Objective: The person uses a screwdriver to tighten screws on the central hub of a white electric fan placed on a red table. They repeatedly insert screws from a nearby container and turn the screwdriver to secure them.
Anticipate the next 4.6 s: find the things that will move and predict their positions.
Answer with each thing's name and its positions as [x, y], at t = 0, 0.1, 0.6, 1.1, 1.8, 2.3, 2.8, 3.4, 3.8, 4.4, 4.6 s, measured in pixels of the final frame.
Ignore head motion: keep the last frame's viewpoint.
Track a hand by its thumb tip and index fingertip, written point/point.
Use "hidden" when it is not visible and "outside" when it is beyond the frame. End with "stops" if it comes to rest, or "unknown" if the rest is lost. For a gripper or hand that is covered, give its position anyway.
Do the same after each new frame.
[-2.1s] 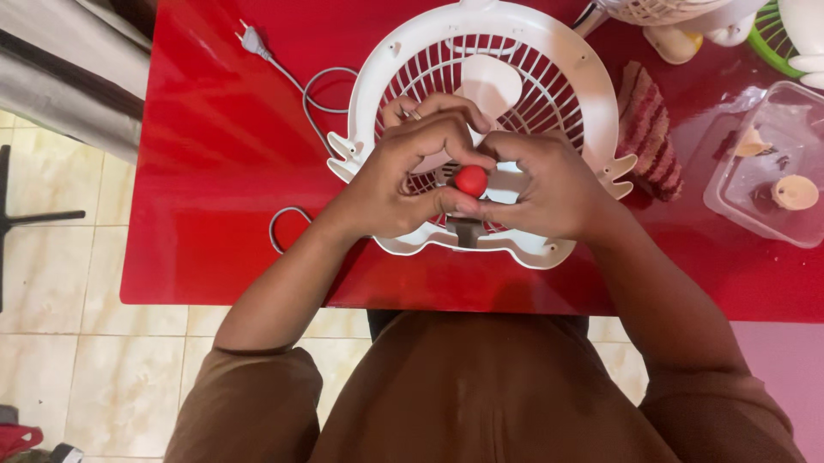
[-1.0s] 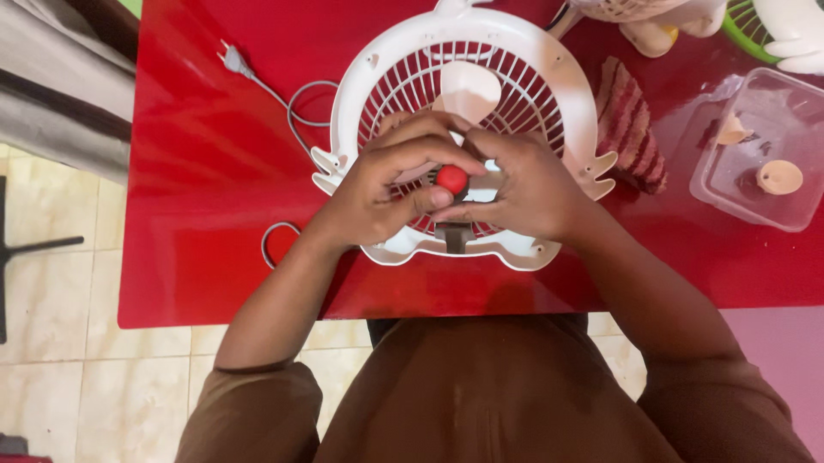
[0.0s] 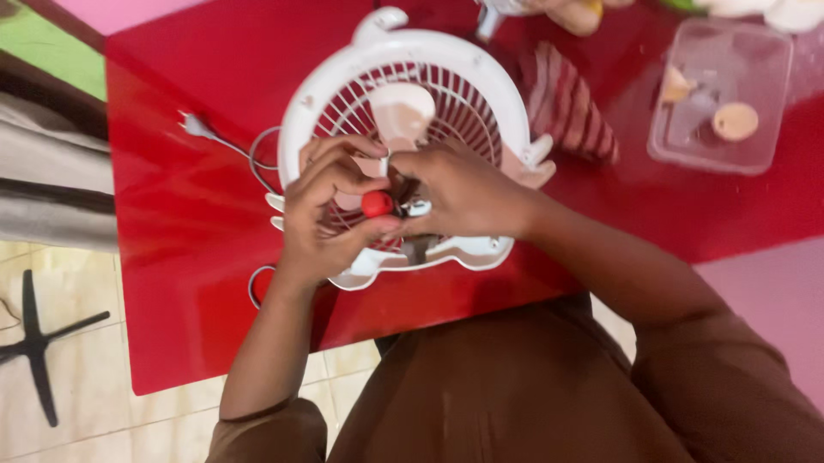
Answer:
red and black screwdriver: [380, 205] [381, 206] [400, 215] [373, 213] [381, 216] [383, 217] [382, 220] [387, 215] [356, 194] [303, 185] [315, 187]
round beige plastic knob: [735, 122] [735, 122] [735, 122] [735, 122] [709, 109] [727, 98] [734, 85] stops
small dark screw: hidden hidden hidden hidden hidden hidden hidden hidden [612, 94] [469, 169] [469, 173]
left hand: [407, 233]/[383, 188] [403, 230]/[389, 185] [412, 238]/[393, 193] [369, 224]/[348, 178] [380, 231]/[360, 178] [386, 232]/[362, 182] [388, 233]/[367, 184] [394, 232]/[373, 182] [336, 215]/[321, 167] [212, 215]/[224, 170] [232, 226]/[231, 176]
right hand: [392, 239]/[396, 192] [388, 238]/[401, 191] [483, 197]/[480, 156] [727, 140]/[755, 99] [719, 114]/[736, 93] [755, 85]/[755, 77] [732, 132]/[739, 120] [720, 148]/[724, 131] [624, 102]/[626, 87] [489, 159]/[470, 165] [488, 158]/[472, 168]

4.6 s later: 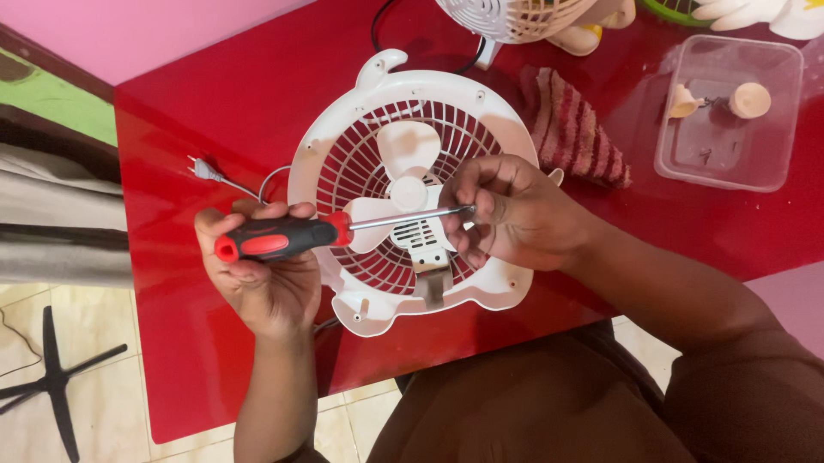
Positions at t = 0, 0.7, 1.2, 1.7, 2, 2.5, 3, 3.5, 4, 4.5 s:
red and black screwdriver: [319, 231] [322, 235] [320, 234] [306, 234] [279, 222] [385, 212] [397, 222] [402, 228] [405, 233] [411, 237]
small dark screw: [470, 210] [468, 206] [465, 195] [444, 199] [402, 235] [412, 246] hidden hidden hidden hidden
left hand: [240, 276]/[239, 226] [243, 281]/[239, 235] [253, 281]/[235, 240] [239, 288]/[207, 234] [245, 246]/[205, 180] [398, 226]/[383, 178] [412, 246]/[400, 204] [414, 250]/[403, 212] [424, 276]/[412, 222] [420, 263]/[415, 233]
right hand: [487, 195]/[473, 204] [484, 197]/[470, 195] [478, 191]/[473, 186] [453, 198]/[450, 191] [413, 241]/[409, 231] [418, 252]/[421, 237] [417, 263]/[384, 210] [416, 265]/[385, 221] [411, 270]/[403, 219] [431, 257]/[427, 222]

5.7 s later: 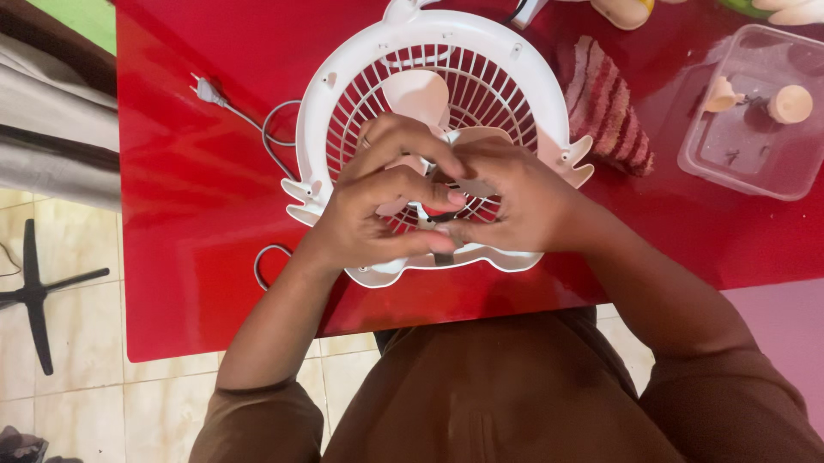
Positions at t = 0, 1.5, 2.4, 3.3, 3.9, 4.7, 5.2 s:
left hand: [450, 247]/[449, 211] [461, 223]/[473, 200] [457, 220]/[462, 183] [459, 221]/[466, 210] [462, 245]/[462, 203] [451, 226]/[462, 194] [448, 226]/[468, 195]
right hand: [446, 241]/[437, 194] [444, 238]/[448, 199] [448, 235]/[442, 192] [445, 239]/[439, 208] [461, 228]/[449, 200] [453, 230]/[452, 185] [453, 232]/[442, 193]

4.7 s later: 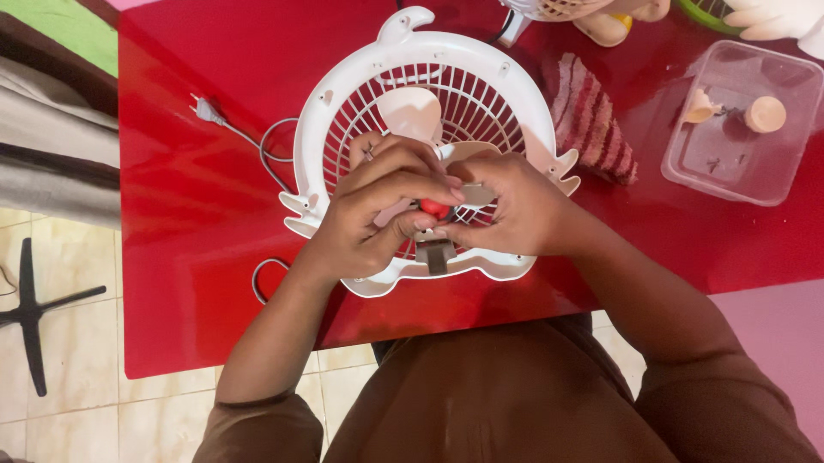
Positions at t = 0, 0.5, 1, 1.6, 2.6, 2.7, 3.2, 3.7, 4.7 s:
left hand: [442, 232]/[452, 201] [439, 232]/[458, 202] [450, 237]/[457, 196] [451, 245]/[441, 193] [453, 237]/[447, 190] [448, 234]/[440, 190] [453, 241]/[433, 187] [449, 248]/[440, 185] [446, 233]/[459, 195]
right hand: [445, 237]/[443, 194] [445, 239]/[433, 201] [445, 237]/[438, 199] [434, 234]/[433, 194] [442, 235]/[441, 183] [446, 235]/[429, 188] [444, 237]/[436, 181] [440, 235]/[436, 173] [442, 237]/[441, 186]

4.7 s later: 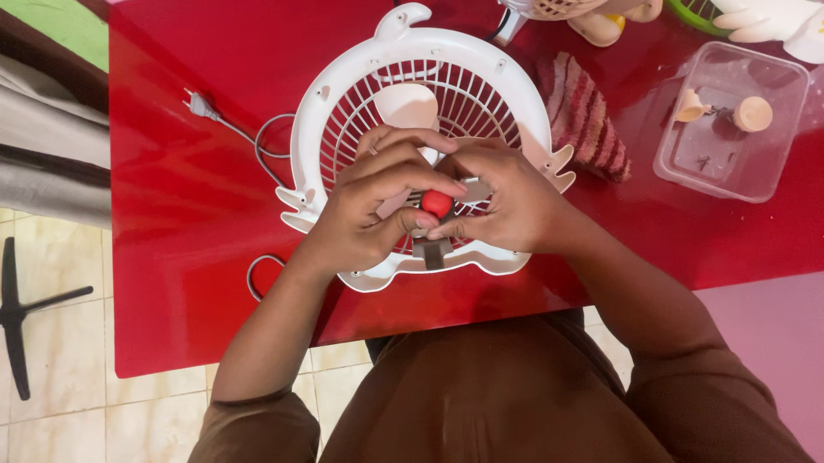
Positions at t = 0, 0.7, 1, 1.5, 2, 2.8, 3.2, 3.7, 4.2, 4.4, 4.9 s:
left hand: [444, 230]/[457, 193] [451, 239]/[450, 200] [456, 247]/[442, 188] [451, 237]/[449, 191] [452, 241]/[437, 199] [454, 241]/[449, 199] [454, 240]/[433, 194] [457, 256]/[433, 188] [453, 251]/[431, 203] [456, 247]/[447, 193] [453, 238]/[423, 197]

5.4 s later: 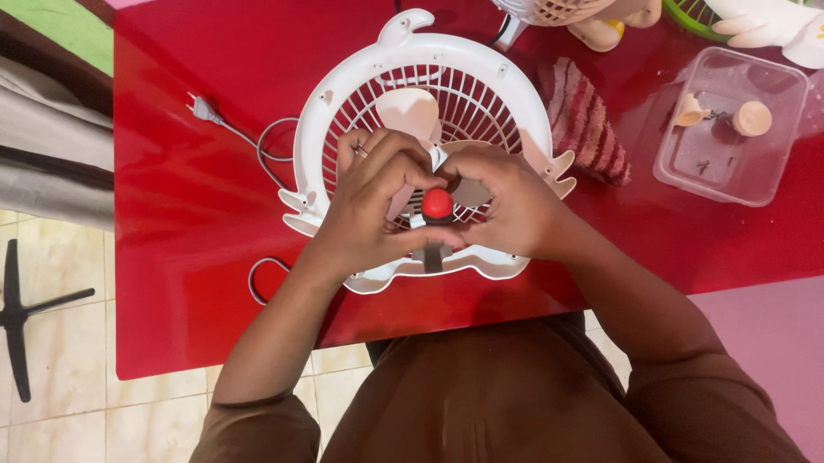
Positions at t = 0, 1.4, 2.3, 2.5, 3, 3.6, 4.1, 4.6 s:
red and black screwdriver: [438, 206] [439, 195] [460, 134] [447, 138] [450, 129] [466, 108] [457, 135] [461, 125]
left hand: [459, 250]/[433, 186] [442, 218]/[453, 178] [442, 180]/[432, 128] [442, 147]/[442, 91] [469, 173]/[469, 115] [478, 136]/[492, 70] [469, 167]/[468, 127] [477, 151]/[478, 93]
right hand: [436, 245]/[444, 186] [430, 234]/[437, 191] [448, 168]/[447, 140] [440, 182]/[445, 150] [451, 183]/[435, 132] [451, 167]/[457, 110] [448, 181]/[462, 137] [461, 168]/[446, 108]

